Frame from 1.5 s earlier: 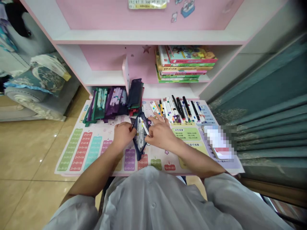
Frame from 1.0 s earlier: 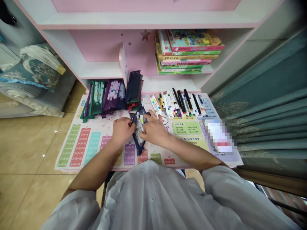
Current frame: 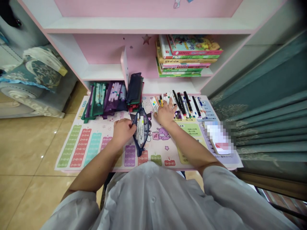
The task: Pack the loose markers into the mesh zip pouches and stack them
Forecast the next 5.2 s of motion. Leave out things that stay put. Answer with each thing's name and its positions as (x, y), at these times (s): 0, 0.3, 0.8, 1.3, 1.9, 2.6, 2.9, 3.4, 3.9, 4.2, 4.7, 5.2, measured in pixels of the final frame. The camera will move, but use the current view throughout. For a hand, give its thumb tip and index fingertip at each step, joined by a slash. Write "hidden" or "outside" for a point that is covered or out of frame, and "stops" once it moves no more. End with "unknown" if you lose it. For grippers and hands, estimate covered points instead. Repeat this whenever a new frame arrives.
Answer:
white marker: hidden (156, 105) (154, 108) (141, 124) hidden hidden hidden hidden hidden hidden hidden hidden
white marker with teal band: hidden hidden hidden hidden (153, 104) (153, 106) (150, 110) (141, 125) stops
right hand: (156, 113)/(158, 109) (156, 114)/(158, 110) (155, 115)/(155, 114) (145, 131)/(145, 131) (149, 115)/(150, 117) (154, 115)/(155, 115) (153, 120)/(155, 124) (143, 131)/(145, 132) (145, 122)/(147, 124) (156, 113)/(158, 111) stops

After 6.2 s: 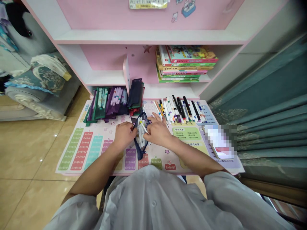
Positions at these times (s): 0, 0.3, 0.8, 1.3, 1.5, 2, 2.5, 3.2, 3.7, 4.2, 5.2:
navy mesh zip pouch with markers: (141, 135) (141, 136) (143, 134) (143, 134) (143, 134) (143, 135) (143, 135) (141, 136) (142, 133) (140, 137) (148, 123)
white marker with blue end: (157, 108) (157, 108) (157, 108) (155, 109) (155, 110) (149, 118) (146, 127) (142, 127) hidden hidden hidden
left hand: (134, 129)/(133, 133) (135, 129)/(133, 133) (135, 129)/(133, 133) (135, 129)/(133, 133) (135, 129)/(133, 133) (136, 129)/(133, 133) (135, 129)/(134, 133) (135, 128)/(134, 132) (135, 128)/(135, 130) (136, 130)/(137, 131) (132, 126)/(133, 126)
right hand: (146, 134)/(148, 135) (143, 137)/(144, 136) (155, 117)/(157, 115) (159, 117)/(160, 113) (157, 118)/(159, 113) (154, 127)/(157, 131) (150, 135)/(153, 138) (143, 134)/(144, 134) (154, 119)/(145, 112) (149, 122)/(142, 122) (157, 122)/(157, 118)

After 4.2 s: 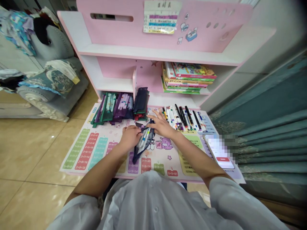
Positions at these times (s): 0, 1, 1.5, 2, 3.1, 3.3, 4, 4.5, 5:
navy mesh zip pouch with markers: (144, 141) (153, 128) (153, 127) (156, 127) (155, 127) (155, 128) (154, 128) stops
left hand: (141, 134)/(142, 135) (137, 130)/(138, 129) (138, 133)/(139, 132) stops
right hand: (154, 127)/(147, 127) (161, 127)/(161, 123) (139, 133)/(139, 129) (138, 131)/(137, 130) (143, 129)/(142, 131) (143, 129)/(142, 131) (144, 129)/(144, 132) (146, 129)/(145, 131) (147, 129)/(147, 130)

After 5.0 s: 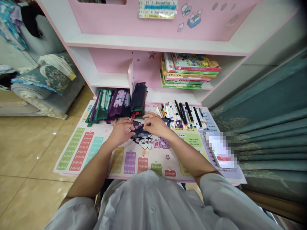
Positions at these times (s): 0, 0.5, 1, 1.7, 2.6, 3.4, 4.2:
right hand: (144, 127)/(143, 129) (146, 127)/(145, 128) (148, 126)/(147, 128) (151, 125)/(149, 127) (154, 124)/(152, 126) (155, 123)/(154, 126) (156, 122)/(155, 124)

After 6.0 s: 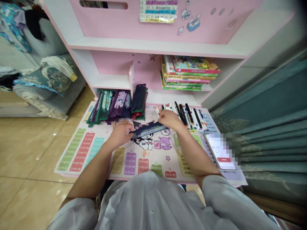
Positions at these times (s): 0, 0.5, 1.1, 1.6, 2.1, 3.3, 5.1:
navy mesh zip pouch with markers: (149, 130) (149, 129) (149, 129) (149, 128) (144, 131) (145, 134) (138, 123)
left hand: (130, 134)/(132, 134) (130, 134)/(132, 134) (130, 134)/(131, 134) (129, 133)/(130, 133) (124, 132)/(124, 132) (123, 133)/(121, 132) (126, 120)/(125, 123)
right hand: (161, 121)/(160, 122) (163, 119)/(162, 121) (165, 120)/(165, 121) (168, 119)/(169, 120) (165, 124)/(166, 126) (168, 130)/(170, 133) (163, 125)/(164, 119)

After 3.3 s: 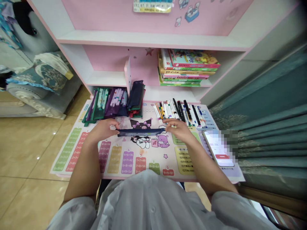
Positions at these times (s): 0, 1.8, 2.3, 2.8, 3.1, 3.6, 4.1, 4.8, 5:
navy mesh zip pouch with markers: (141, 132) (134, 121) (99, 106) (108, 102) stops
empty navy mesh zip pouch: (136, 95) (136, 95) (136, 95) (136, 95) (136, 95) (136, 95) (139, 97) (145, 97) (155, 123)
left hand: (119, 132)/(117, 131) (122, 119)/(121, 122) (90, 104)/(90, 103) (99, 99)/(100, 102) (101, 99)/(98, 99) (133, 103)/(129, 105) (137, 104)/(129, 101) (135, 106)/(132, 108) (139, 125)/(136, 127)
right hand: (166, 128)/(168, 131) (160, 123)/(161, 117) (161, 122)/(161, 118) (158, 125)/(157, 124) (156, 126)/(156, 126) (155, 128)/(154, 128) (155, 127)/(154, 128) (160, 124)/(159, 119) (159, 129)/(161, 119)

